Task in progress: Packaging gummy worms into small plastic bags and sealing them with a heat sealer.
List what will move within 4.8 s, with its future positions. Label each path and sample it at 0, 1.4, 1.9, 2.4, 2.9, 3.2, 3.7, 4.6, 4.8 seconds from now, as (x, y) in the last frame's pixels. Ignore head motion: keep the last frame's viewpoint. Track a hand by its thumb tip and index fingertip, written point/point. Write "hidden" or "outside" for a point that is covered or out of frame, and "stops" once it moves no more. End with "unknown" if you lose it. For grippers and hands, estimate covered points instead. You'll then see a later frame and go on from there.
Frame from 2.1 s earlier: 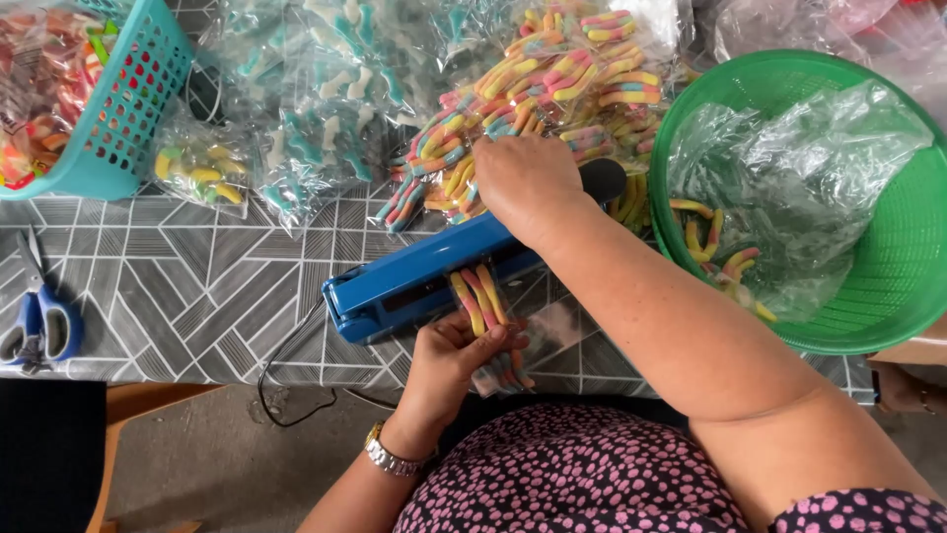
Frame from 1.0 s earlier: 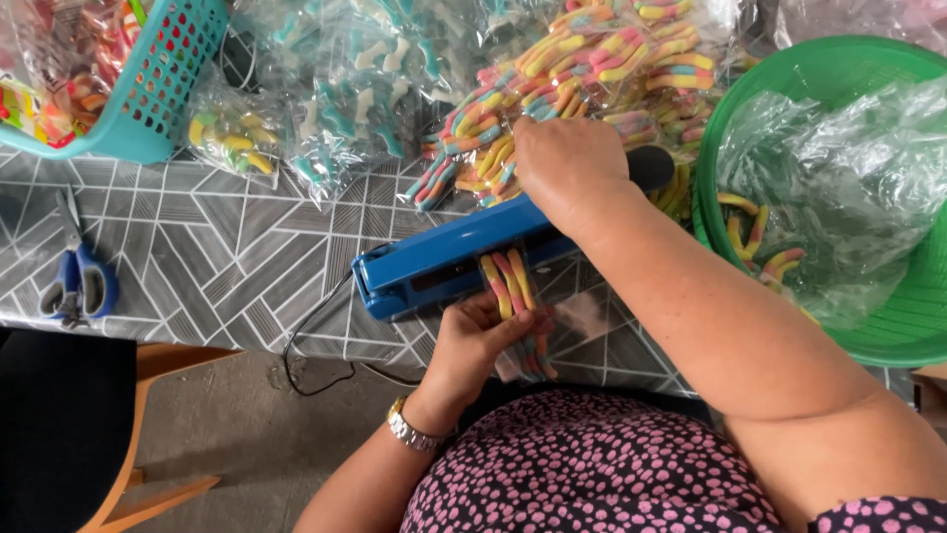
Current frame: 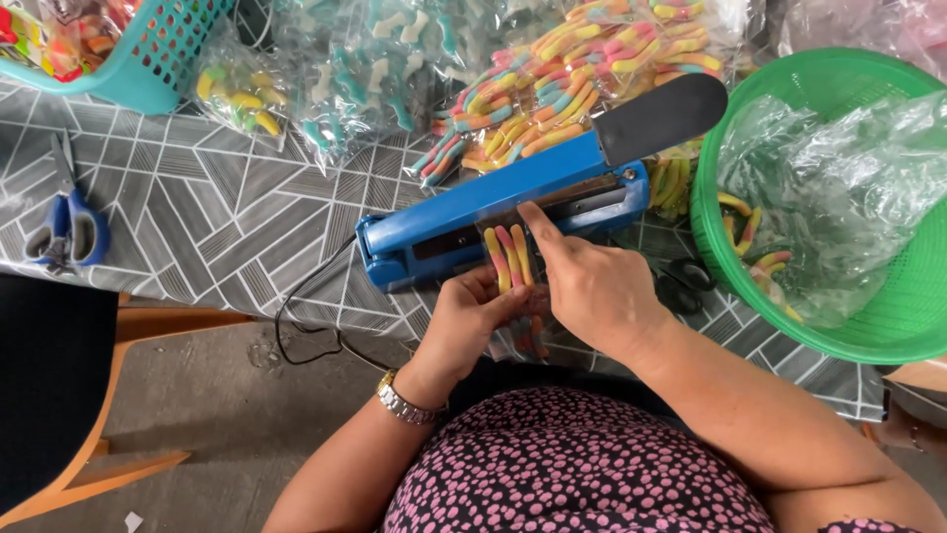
right hand: (553, 252)/(524, 205) (524, 195)/(570, 229) (504, 119)/(537, 122) (504, 139)/(526, 136) (504, 155)/(508, 155) (502, 147)/(511, 153) (500, 142)/(517, 154) (508, 140)/(519, 153) (500, 139)/(515, 154)

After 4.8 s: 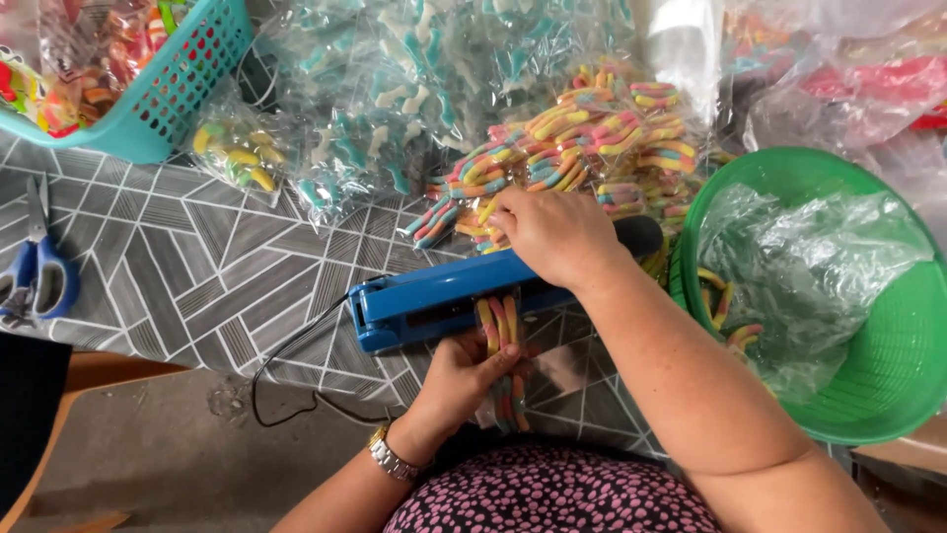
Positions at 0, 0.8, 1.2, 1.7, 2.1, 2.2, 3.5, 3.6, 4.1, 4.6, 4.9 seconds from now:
small clear bag of gummy worms: (499, 326) (505, 317) (492, 318) (496, 323) (500, 299) (499, 293) (549, 374) (550, 384) (612, 424) (696, 132) hidden
left hand: (542, 343)/(535, 355) (523, 340)/(524, 336) (517, 342)/(514, 327) (532, 342)/(523, 337) (516, 342)/(514, 335) (509, 346)/(509, 339) (577, 413)/(572, 406) (556, 409)/(565, 383) (587, 464)/(598, 427) (520, 398)/(535, 390) (524, 403)/(530, 378)
right hand: (497, 213)/(509, 226) (510, 200)/(543, 239) (506, 213)/(531, 216) (547, 325)/(520, 278) (500, 332)/(484, 295) (494, 331)/(460, 297) (580, 354)/(603, 297) (590, 372)/(619, 332) (629, 439)/(627, 434) (704, 135)/(733, 86) (746, 240)/(754, 232)

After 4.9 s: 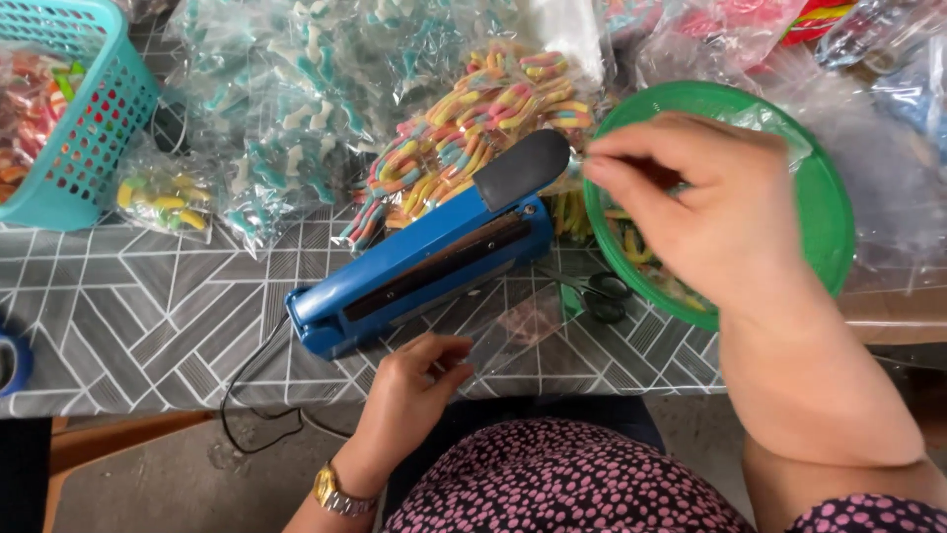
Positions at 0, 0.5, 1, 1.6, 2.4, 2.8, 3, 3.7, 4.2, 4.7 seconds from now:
small clear plastic bag: (518, 327) (506, 351) (495, 355) (499, 363) (488, 370) (509, 378) (523, 382) (489, 357) (484, 366) (490, 366)
left hand: (471, 371)/(473, 346) (477, 356)/(479, 337) (481, 347)/(495, 339) (435, 376)/(448, 342) (409, 372)/(393, 325) (477, 395)/(477, 372) (525, 397)/(535, 352) (488, 349)/(501, 349) (491, 353)/(506, 354) (489, 357)/(501, 358)
right hand: (588, 162)/(592, 153) (542, 348)/(535, 338) (503, 347)/(503, 317) (586, 312)/(591, 330) (568, 342)/(559, 340) (590, 333)/(638, 352) (563, 377)/(597, 382) (681, 247)/(670, 242) (687, 271)/(672, 267) (686, 277)/(670, 281)

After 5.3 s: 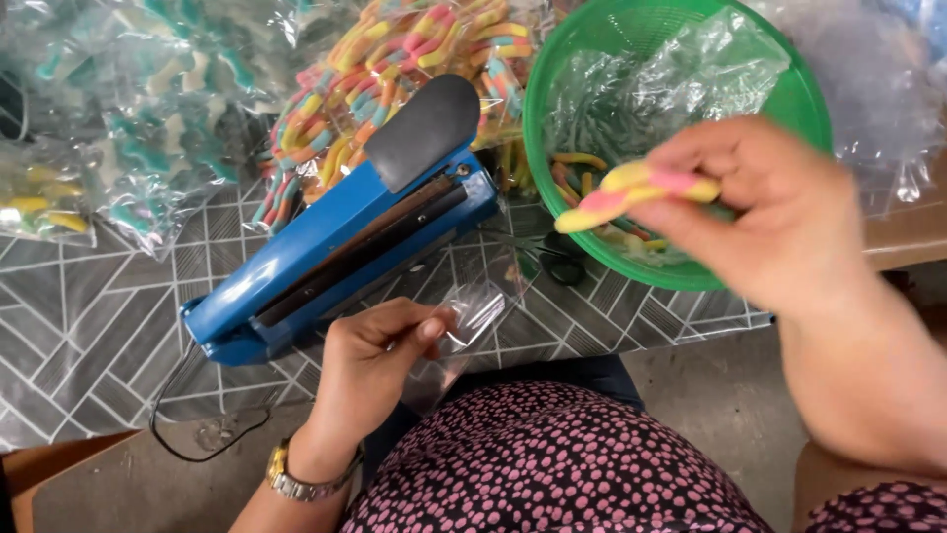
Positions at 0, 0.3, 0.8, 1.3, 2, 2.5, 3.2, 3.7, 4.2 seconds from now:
small clear plastic bag: (468, 321) (452, 337) (436, 338) (437, 340) (442, 337) (438, 339) (430, 359) (424, 370) (438, 383)
bunch of yellow and pink gummy worms: (636, 192) (542, 264) (516, 282) (505, 287) (510, 275) (503, 285) (467, 298) (446, 310) (447, 311)
left hand: (441, 324)/(455, 317) (432, 333)/(450, 332) (438, 331)/(451, 313) (435, 330)/(435, 305) (436, 329)/(432, 306) (434, 332)/(437, 298) (450, 335)/(442, 329) (448, 343)/(434, 330) (454, 340)/(452, 328)
right hand: (640, 207)/(648, 167) (549, 273)/(548, 238) (525, 294)/(515, 261) (517, 299)/(500, 269) (515, 281)/(512, 261) (497, 294)/(507, 277) (468, 312)/(464, 288) (452, 314)/(440, 305) (448, 328)/(442, 313)

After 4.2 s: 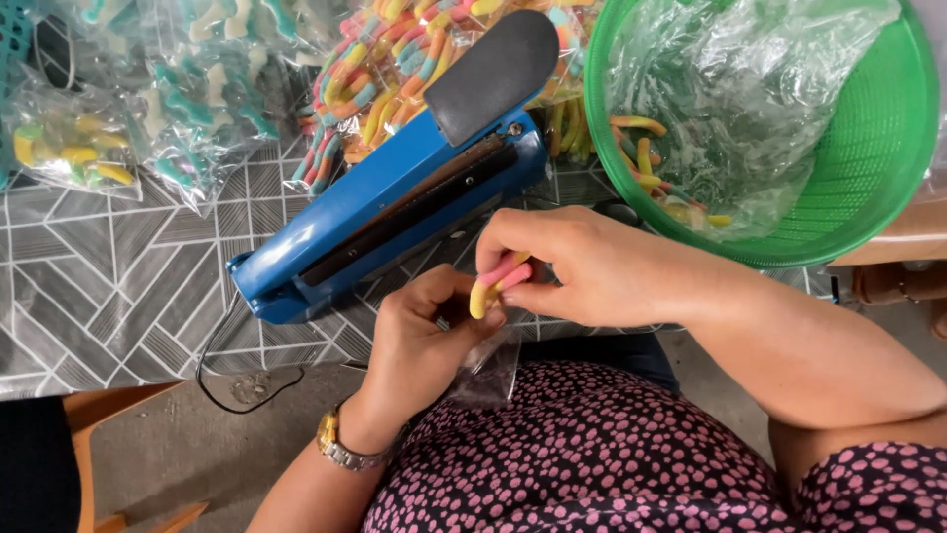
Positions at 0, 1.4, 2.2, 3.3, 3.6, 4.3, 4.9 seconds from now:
small clear plastic bag: (484, 355) (480, 336) (481, 324) (471, 337) (483, 316) (476, 306) (536, 284)
bunch of yellow and pink gummy worms: (499, 281) (514, 262) (495, 273) (485, 296) (495, 288) (478, 311) (530, 326)
left hand: (501, 312)/(500, 300) (495, 304)/(479, 269) (505, 303)/(479, 251) (503, 329)/(430, 196) (512, 316)/(501, 283) (499, 313)/(489, 305) (540, 343)/(531, 330)
right hand: (499, 299)/(495, 283) (521, 257)/(525, 255) (503, 252)/(496, 255) (493, 279)/(492, 276) (508, 272)/(503, 267) (465, 300)/(515, 319) (517, 283)/(525, 272)

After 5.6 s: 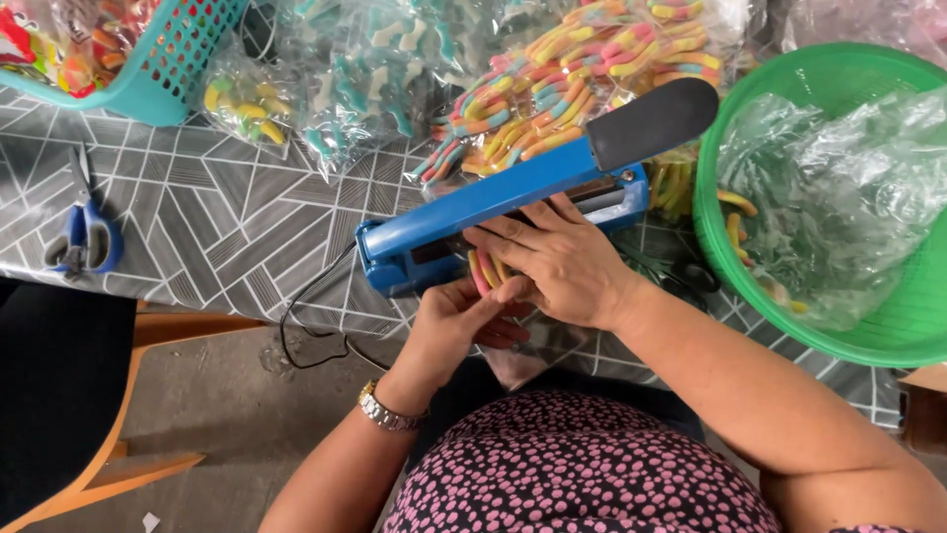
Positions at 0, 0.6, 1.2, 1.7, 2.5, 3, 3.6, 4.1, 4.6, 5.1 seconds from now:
blue heat sealer: (506, 204) (506, 204) (507, 218) (506, 225) (509, 225) (509, 226) (508, 226) (506, 223) (505, 219) (508, 206)
small clear plastic bag: (490, 271) (475, 260) stops
left hand: (515, 287)/(514, 298) (485, 278)/(491, 299) (477, 281)/(494, 299) (477, 279)/(495, 298) (490, 287)/(507, 298) (492, 292)/(512, 297) (489, 282)/(506, 296) (488, 281)/(505, 293) (487, 287)/(499, 289) (481, 276)/(494, 288)
right hand: (485, 301)/(464, 228) (484, 280)/(486, 204) (459, 129)/(505, 88) (480, 134)/(502, 110) (524, 145)/(515, 148) (521, 152)/(511, 150) (493, 151)/(495, 136) (493, 144)/(498, 144) (508, 120)/(484, 120) (524, 256)/(485, 227)

